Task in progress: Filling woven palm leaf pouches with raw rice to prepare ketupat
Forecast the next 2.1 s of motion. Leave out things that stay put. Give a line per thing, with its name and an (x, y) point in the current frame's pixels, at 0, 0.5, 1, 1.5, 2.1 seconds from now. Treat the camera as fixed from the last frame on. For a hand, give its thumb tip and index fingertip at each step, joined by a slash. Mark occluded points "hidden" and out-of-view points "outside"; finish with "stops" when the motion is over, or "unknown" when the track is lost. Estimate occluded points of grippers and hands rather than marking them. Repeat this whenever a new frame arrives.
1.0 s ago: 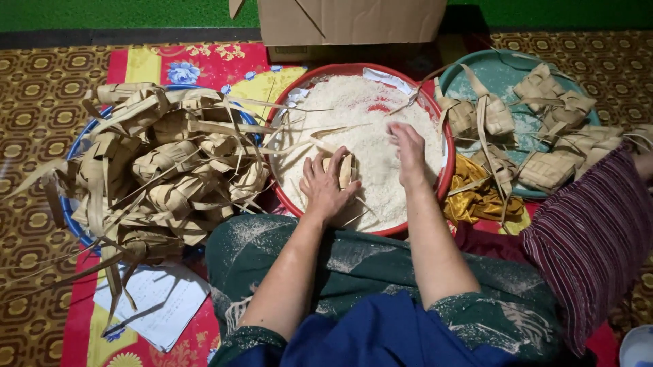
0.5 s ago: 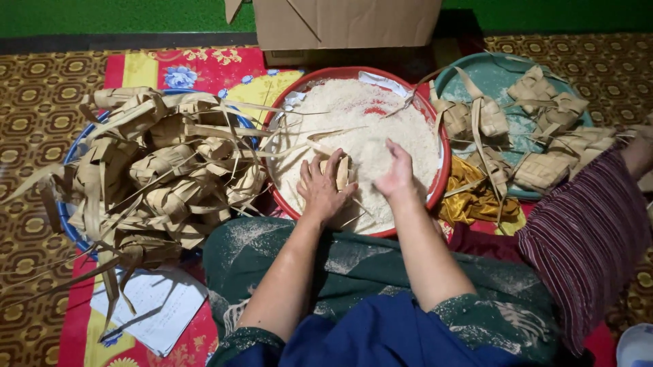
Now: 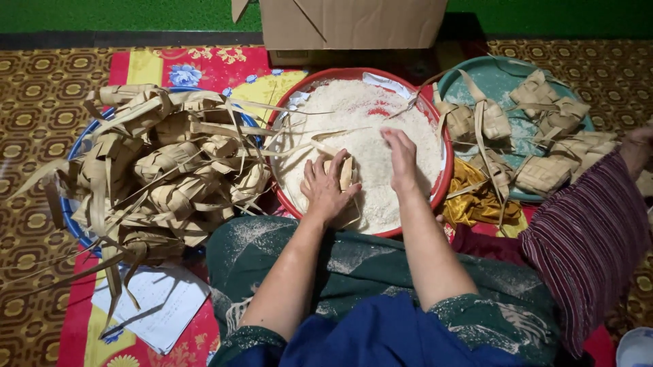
left hand: (360, 186)/(345, 150) (358, 186)/(343, 151) (353, 186)/(331, 151) (358, 177)/(325, 143) (359, 181)/(344, 147)
right hand: (385, 132)/(380, 130) (389, 144)/(377, 142) (352, 160)/(351, 152) (415, 139)/(420, 129) (399, 146)/(382, 142)

